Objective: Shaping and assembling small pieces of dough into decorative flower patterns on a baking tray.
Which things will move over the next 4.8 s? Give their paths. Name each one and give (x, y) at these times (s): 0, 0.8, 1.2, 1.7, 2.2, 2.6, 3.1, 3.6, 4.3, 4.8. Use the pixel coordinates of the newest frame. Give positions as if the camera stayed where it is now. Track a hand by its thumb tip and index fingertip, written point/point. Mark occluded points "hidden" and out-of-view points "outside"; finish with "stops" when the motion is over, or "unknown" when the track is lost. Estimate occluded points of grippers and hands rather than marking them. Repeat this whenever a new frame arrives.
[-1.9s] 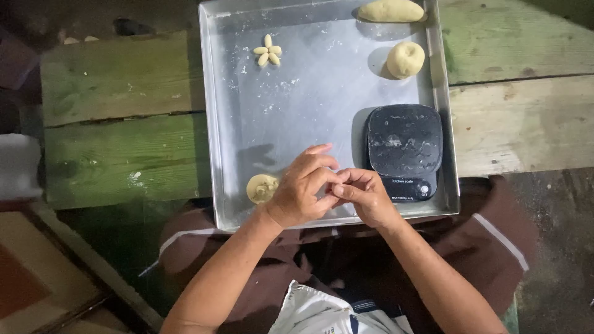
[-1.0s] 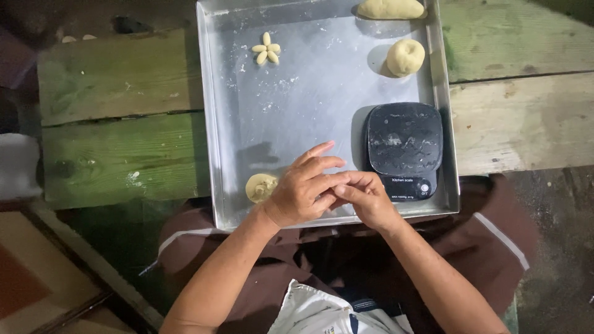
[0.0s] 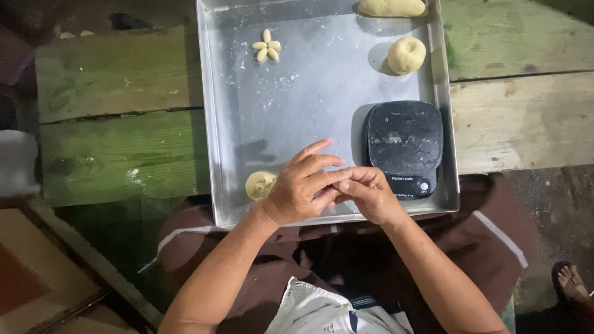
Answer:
left hand: (347, 182)/(349, 173) (348, 181)/(347, 173) (348, 191)/(346, 168) (312, 196)/(321, 141) (261, 178)/(321, 148) (275, 164)/(328, 139) (262, 168)/(321, 137) (250, 164)/(312, 141) (259, 173)/(325, 145) (247, 271)/(240, 193)
right hand: (338, 185)/(331, 184) (335, 184)/(329, 184) (339, 178)/(332, 177) (330, 224)/(319, 162) (285, 252)/(284, 181) (279, 249)/(278, 171) (263, 270)/(256, 193) (274, 249)/(278, 174) (275, 249)/(278, 174) (265, 263)/(265, 185)

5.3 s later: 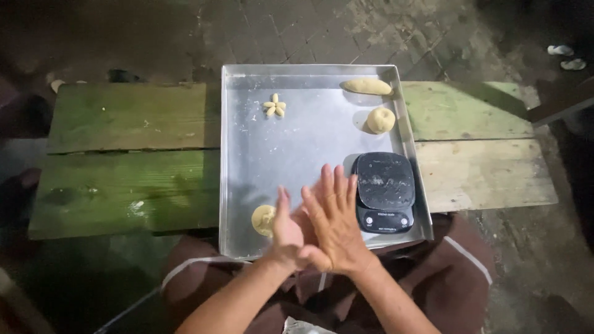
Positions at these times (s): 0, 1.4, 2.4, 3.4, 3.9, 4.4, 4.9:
small oval dough piece: hidden hidden hidden hidden hidden (323, 201) (306, 177)
left hand: (278, 187)/(334, 170) (269, 204)/(307, 154) (314, 222)/(326, 167) (318, 204)/(314, 157) (318, 205)/(323, 160) (295, 184)/(332, 171) (265, 162)/(309, 146)
right hand: (303, 256)/(307, 188) (321, 226)/(328, 169) (340, 201)/(333, 155) (337, 205)/(323, 163) (353, 198)/(339, 164) (359, 165)/(358, 134) (330, 177)/(327, 166)

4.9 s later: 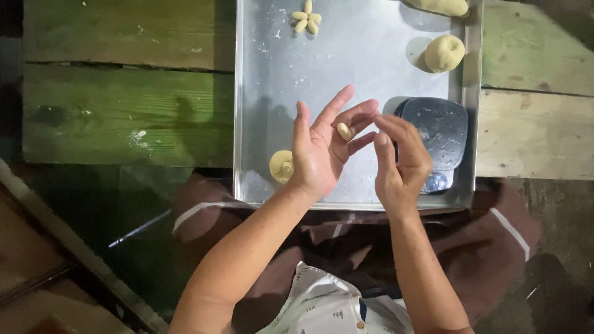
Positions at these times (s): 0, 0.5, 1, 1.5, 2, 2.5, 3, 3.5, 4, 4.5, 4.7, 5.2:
small oval dough piece: (344, 131) (346, 129) (348, 126) (347, 85) (344, 19) (339, 21) (340, 19) (340, 19) (340, 19) hidden hidden hidden
small pale dough piece: hidden hidden hidden hidden hidden hidden hidden hidden hidden hidden (340, 173) (414, 142)
left hand: (294, 105)/(352, 87) (318, 117)/(338, 81) (298, 106)/(358, 94) (284, 91)/(313, 69) (266, 82)/(314, 56) (274, 85)/(321, 63) (243, 72)/(285, 40) (299, 103)/(290, 76) (285, 164)/(283, 163) (284, 155)/(281, 162) (285, 158)/(280, 157) (301, 145)/(297, 122)
right hand: (378, 135)/(375, 119) (409, 127)/(415, 82) (380, 123)/(380, 101) (351, 94)/(354, 84) (350, 22)/(346, 18) (349, 21)/(341, 20) (362, 31)/(358, 14) (297, 175)/(296, 165) (296, 167)/(296, 160) (302, 175)/(302, 171) (339, 178)/(339, 171) (418, 137)/(417, 137)

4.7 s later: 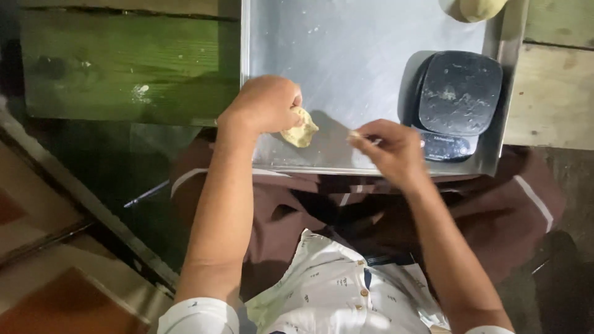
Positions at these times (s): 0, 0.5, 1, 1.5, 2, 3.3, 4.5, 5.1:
small pale dough piece: (354, 135) (438, 103) (440, 102) (440, 102) (440, 102) (440, 102) (393, 111) (396, 107)
left hand: (295, 118)/(289, 118) (313, 104)/(309, 79) (316, 100)/(305, 91) (305, 112)/(300, 97) (295, 110)/(288, 105) (305, 98)/(299, 71) (394, 113)/(392, 117) (402, 111)/(404, 114)
right hand: (352, 141)/(353, 134) (443, 98)/(441, 98) (377, 121)/(372, 123) (309, 134)/(309, 127) (300, 128)/(300, 126) (455, 105)/(454, 97) (401, 118)/(394, 118) (410, 114)/(400, 119)

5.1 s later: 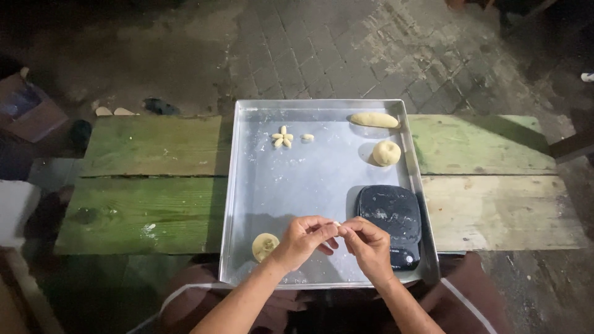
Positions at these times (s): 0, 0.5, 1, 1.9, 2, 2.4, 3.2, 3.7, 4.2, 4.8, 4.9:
left hand: (336, 227)/(342, 229) (337, 229)/(337, 229) (339, 240)/(341, 224) (337, 227)/(336, 220) (336, 224)/(337, 221) (337, 221)/(336, 221) (339, 225)/(336, 224) (339, 222)/(340, 222) (337, 227)/(338, 223) stops
right hand: (344, 229)/(338, 233) (340, 228)/(335, 225) (343, 226)/(340, 242) (337, 228)/(341, 223) (334, 231)/(338, 223) (339, 227)/(343, 221) (340, 234)/(343, 221) (335, 229)/(340, 223) (344, 237)/(344, 230) (344, 233)/(345, 224) (346, 228)/(347, 222)

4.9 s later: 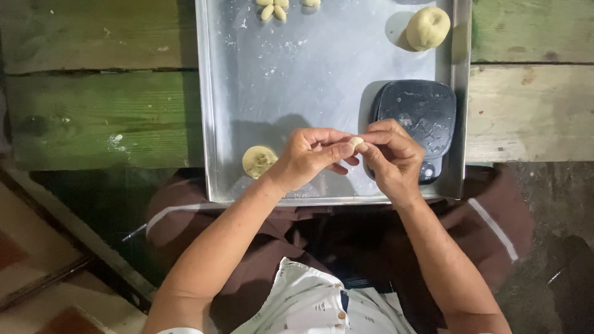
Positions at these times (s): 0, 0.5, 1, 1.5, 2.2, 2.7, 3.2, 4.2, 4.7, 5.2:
left hand: (354, 146)/(358, 142) (351, 150)/(352, 138) (344, 145)/(345, 142) (348, 146)/(348, 139) (345, 141)/(346, 136) (356, 149)/(353, 143) (349, 139)/(352, 135) (346, 138)/(346, 135) (350, 139)/(351, 137) (352, 143)/(353, 137)
right hand: (359, 144)/(361, 135) (361, 142)/(359, 135) (354, 141)/(353, 136) (356, 148)/(360, 134) (352, 148)/(358, 135) (348, 147)/(356, 131) (354, 145)/(358, 137) (356, 144)/(351, 153) (365, 141)/(353, 156) (359, 148)/(354, 138)

